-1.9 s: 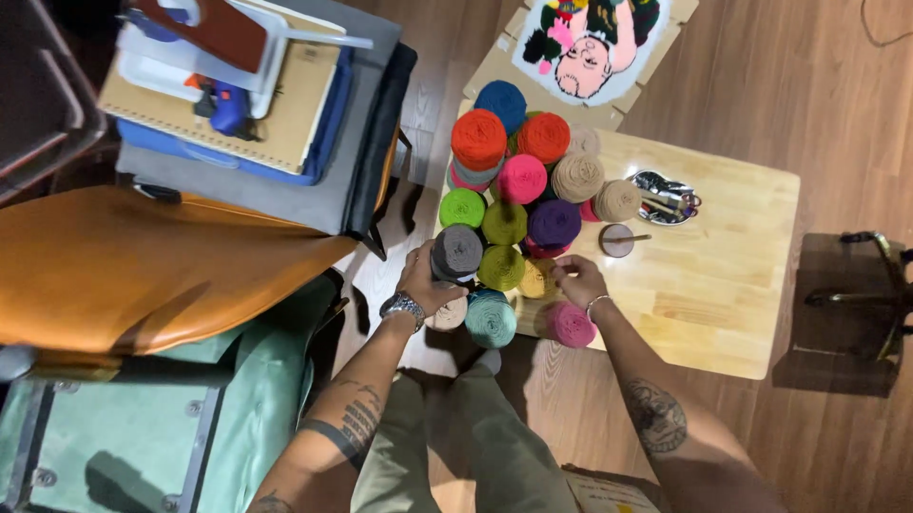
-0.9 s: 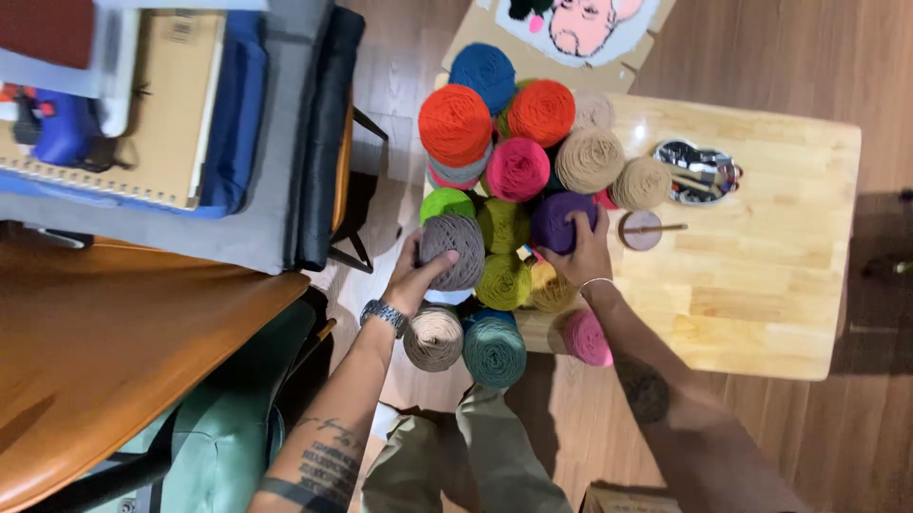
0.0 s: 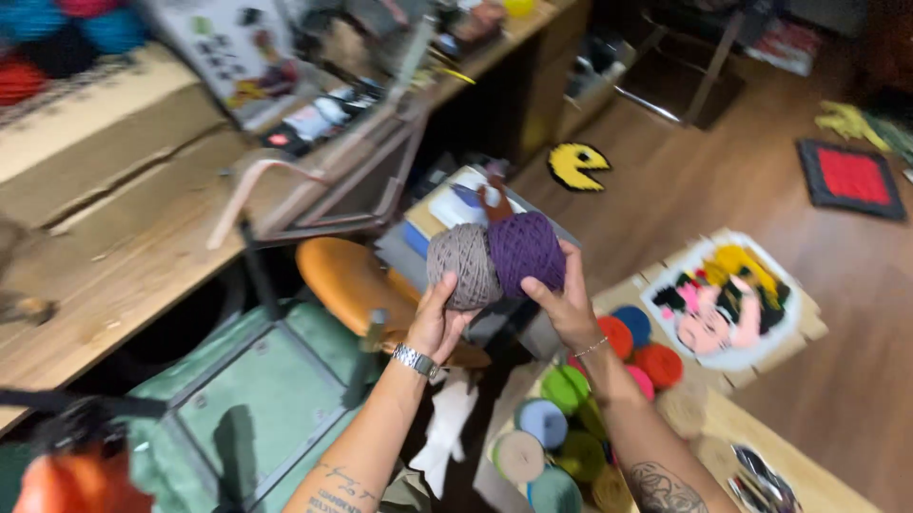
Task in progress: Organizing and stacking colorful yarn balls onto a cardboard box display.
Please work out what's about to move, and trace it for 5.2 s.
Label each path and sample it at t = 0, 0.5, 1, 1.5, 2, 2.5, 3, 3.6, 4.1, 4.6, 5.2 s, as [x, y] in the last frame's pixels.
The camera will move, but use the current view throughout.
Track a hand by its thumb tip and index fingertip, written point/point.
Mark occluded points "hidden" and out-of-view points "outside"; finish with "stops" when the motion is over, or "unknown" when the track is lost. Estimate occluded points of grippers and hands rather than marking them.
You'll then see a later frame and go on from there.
taupe-gray yarn ball: [462, 265] [163, 146] [32, 75] [46, 44] [75, 60] stops
dark purple yarn ball: [525, 254] [246, 124] [120, 63] [109, 27] [130, 39] stops
beige yarn ball: [518, 456] [518, 456] [518, 456] [518, 456] [518, 456] [518, 456] [518, 456] [518, 456] [518, 456] [528, 446] [512, 363]
sage green yarn ball: [555, 493] [555, 493] [555, 493] [555, 493] [555, 493] [555, 493] [555, 493] [555, 493] [555, 493] [561, 482] [574, 358]
left hand: [449, 273]/[466, 256] [138, 146]/[168, 138] [35, 74]/[5, 79] [80, 62]/outside [91, 68]/outside [206, 13]/[207, 45] [531, 149]/[529, 154] [687, 381]/[670, 362] [550, 476]/[567, 415] [532, 468]/[546, 420] [510, 367]/[504, 339]
right hand: [526, 280]/[546, 242] [219, 132]/[263, 81] [83, 64]/[122, 26] [95, 52]/outside [121, 54]/[106, 4] [230, 56]/[234, 50] [558, 188]/[560, 182] [759, 406]/[756, 399] [620, 499]/[649, 484] [553, 501]/[578, 457] [593, 370]/[591, 337]

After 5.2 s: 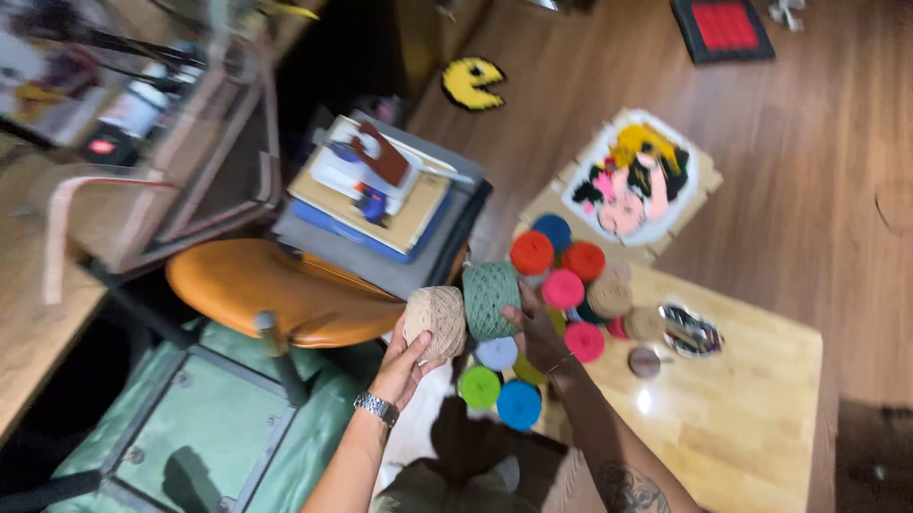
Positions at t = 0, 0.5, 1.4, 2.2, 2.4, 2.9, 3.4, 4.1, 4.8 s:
beige yarn ball: [435, 322] [219, 287] outside outside outside outside stops
sage green yarn ball: [491, 299] [225, 228] outside outside outside outside stops
left hand: [427, 333]/[419, 303] [208, 336]/[245, 310] outside outside outside outside outside/[29, 211] [416, 369]/[421, 339] [545, 411]/[533, 404]
right hand: [506, 309]/[501, 274] [214, 277]/[230, 195] outside outside outside outside [121, 154]/[133, 133] [560, 342]/[568, 333] [660, 421]/[667, 419]

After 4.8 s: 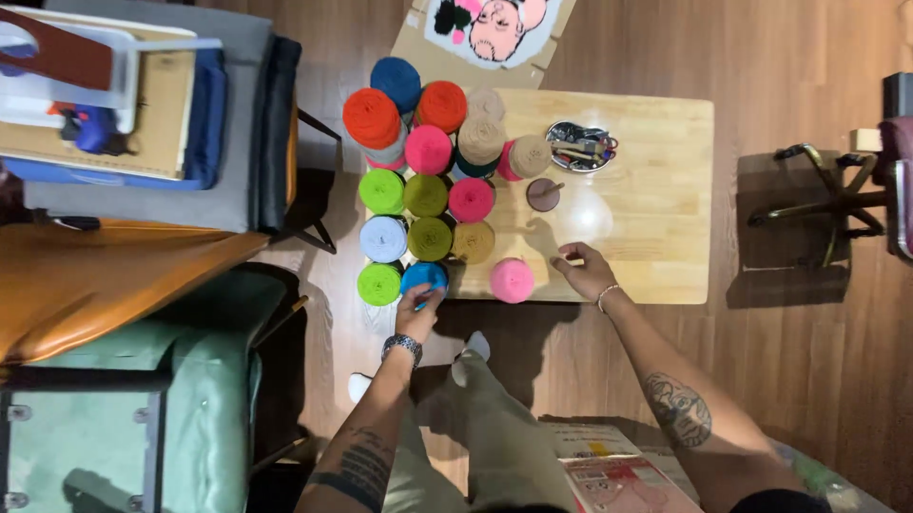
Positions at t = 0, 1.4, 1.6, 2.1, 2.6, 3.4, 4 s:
bright blue yarn ball: [424, 282] [515, 296] [527, 287] [522, 288] [487, 254] outside hidden
purple yarn ball: hidden [493, 275] [509, 267] [510, 262] [420, 281] outside outside
light pink yarn ball: [511, 279] [511, 279] [508, 269] [507, 263] [443, 227] [25, 333] outside
left hand: [441, 291]/[432, 287] [484, 285]/[481, 283] [504, 271]/[501, 269] [499, 256]/[506, 255] [438, 222]/[432, 228] outside outside
right hand: [553, 260]/[562, 254] [517, 295]/[522, 286] [532, 283]/[535, 275] [542, 260]/[518, 261] [505, 206]/[475, 232] outside outside

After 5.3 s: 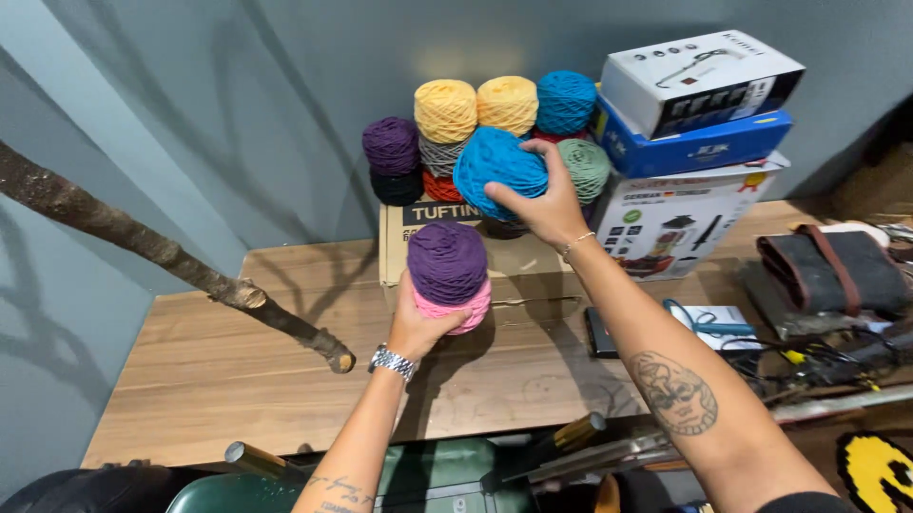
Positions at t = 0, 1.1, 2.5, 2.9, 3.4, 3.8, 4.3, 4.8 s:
bright blue yarn ball: [499, 172] [440, 207] stops
purple yarn ball: [447, 259] [358, 249] [382, 211] [382, 214] [382, 214] [382, 214] [382, 214] hidden
light pink yarn ball: [456, 306] [367, 292] [349, 115] [377, 114] [368, 115] [368, 115] [368, 115] hidden
left hand: [469, 312]/[429, 255] [386, 296]/[343, 251] [375, 123]/[315, 96] [398, 123]/[349, 91] [368, 134]/[323, 128] [447, 272]/[442, 277] outside outside
right hand: [490, 193]/[520, 149] [356, 286]/[335, 215] [384, 247]/[373, 201] [441, 242]/[432, 211] [442, 248]/[433, 209] [486, 282]/[504, 243] outside outside

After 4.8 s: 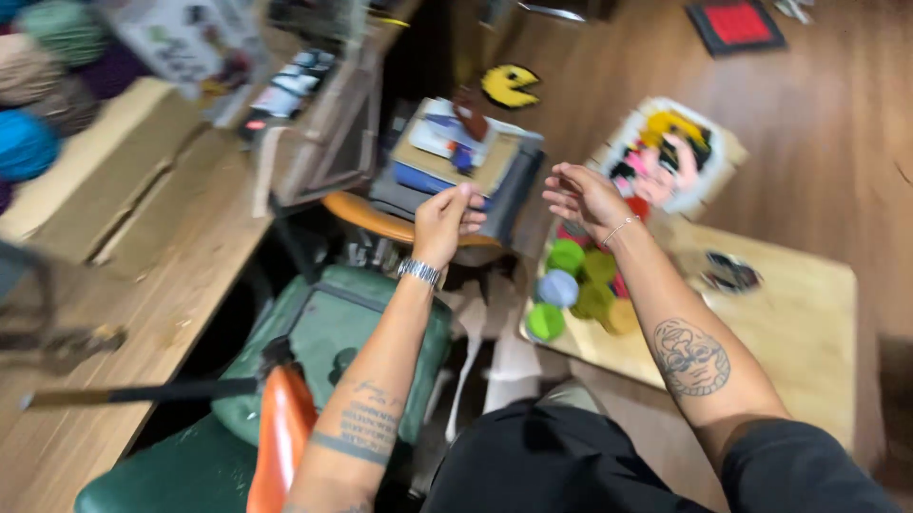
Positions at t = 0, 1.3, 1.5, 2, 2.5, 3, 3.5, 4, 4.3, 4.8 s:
lime green yarn ball: [545, 321] [545, 321] [545, 321] [551, 334] [561, 338] [540, 297] [548, 272] [483, 235] [344, 240] [121, 236]
light gray yarn ball: hidden hidden hidden [560, 313] [563, 294] [566, 276] [584, 260] [531, 252] [402, 266] [201, 254]
mustard yellow yarn ball: [622, 316] [622, 316] [622, 316] [622, 316] [622, 316] [627, 307] [668, 280] [597, 171] [464, 156] [232, 112]
left hand: [465, 187]/[479, 204] [552, 307]/[547, 311] [535, 299]/[530, 309] [531, 312]/[540, 325] [550, 315]/[563, 319] [550, 284]/[561, 283] [542, 262]/[556, 256] [483, 278]/[489, 235] [375, 303]/[370, 257] [178, 283]/[161, 257]
right hand: [566, 167]/[556, 172] [636, 308]/[626, 314] [588, 326]/[588, 331] [567, 312]/[566, 314] [611, 293]/[598, 295] [626, 305]/[639, 295] [683, 276]/[669, 270] [614, 155]/[581, 171] [487, 128]/[455, 153] [267, 82]/[239, 108]

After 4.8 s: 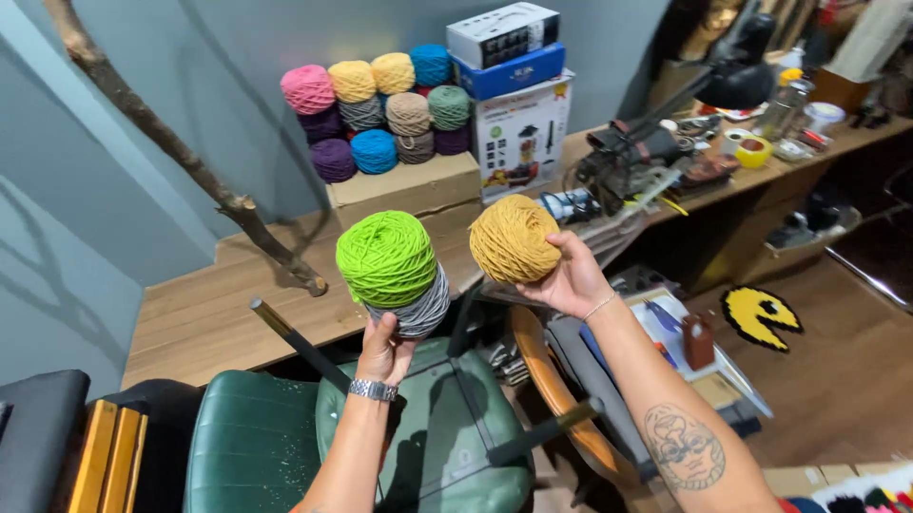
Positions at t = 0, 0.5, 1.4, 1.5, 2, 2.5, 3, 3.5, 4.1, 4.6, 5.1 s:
lime green yarn ball: [387, 258] [332, 201] [304, 170] [306, 159] [302, 101] [363, 66] [458, 67] [465, 113] [458, 116] stops
light gray yarn ball: [415, 305] [364, 234] [322, 196] [322, 188] [316, 147] [304, 121] [441, 137] [457, 145] stops
mustard yellow yarn ball: [514, 239] [431, 166] [368, 118] stops
left hand: [388, 317]/[393, 286] [345, 240]/[338, 223] [308, 195]/[301, 189] [310, 183]/[303, 181] [327, 151]/[301, 135] [318, 125]/[290, 120] [449, 143]/[429, 131] [474, 156]/[441, 136] [469, 160]/[443, 139] [469, 169]/[440, 154] [598, 176]/[600, 173]
right hand: [553, 234]/[519, 235] [450, 154]/[445, 180] [365, 135]/[370, 149] [341, 122]/[351, 128] [296, 110]/[304, 81] [355, 64]/[379, 55] [453, 62]/[474, 57] [457, 123]/[475, 95] [451, 131]/[470, 98] [494, 151]/[516, 122] [624, 222]/[632, 217]

